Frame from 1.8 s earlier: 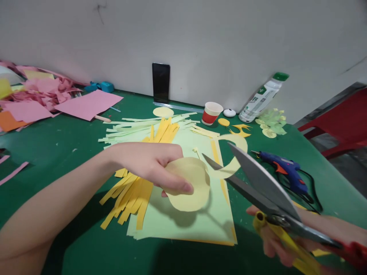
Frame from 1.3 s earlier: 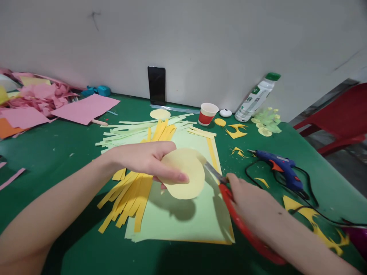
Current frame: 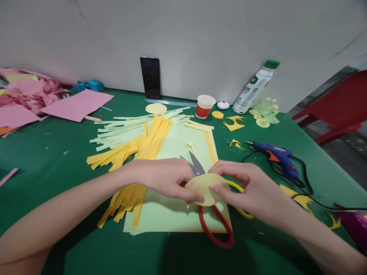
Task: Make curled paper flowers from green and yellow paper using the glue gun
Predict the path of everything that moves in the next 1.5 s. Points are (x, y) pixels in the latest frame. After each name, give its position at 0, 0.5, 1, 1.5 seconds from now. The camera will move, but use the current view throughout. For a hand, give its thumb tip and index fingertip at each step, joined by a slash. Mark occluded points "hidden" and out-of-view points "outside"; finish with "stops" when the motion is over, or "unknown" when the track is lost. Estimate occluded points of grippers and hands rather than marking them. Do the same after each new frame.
pale yellow paper circle: (206, 189) (230, 157) (216, 166) (215, 168)
left hand: (205, 203)/(182, 204) (230, 206)/(213, 211) (220, 174)/(203, 192) (217, 175)/(200, 190)
right hand: (212, 183)/(210, 191) (232, 153)/(227, 155) (216, 170)/(212, 164) (215, 168)/(217, 174)

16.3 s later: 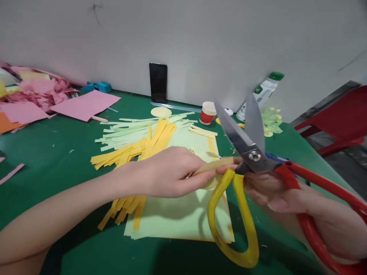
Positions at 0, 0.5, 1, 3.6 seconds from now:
scissors with red and yellow handles: (255, 159) (262, 158) (272, 174) (239, 183)
pale yellow paper circle: (214, 167) (217, 164) (196, 130) (213, 161)
left hand: (216, 174)/(191, 189) (223, 170)/(222, 183) (196, 128)/(176, 152) (216, 159)/(191, 187)
right hand: (261, 202)/(231, 174) (266, 204)/(223, 153) (256, 196)/(229, 176) (229, 199)/(216, 195)

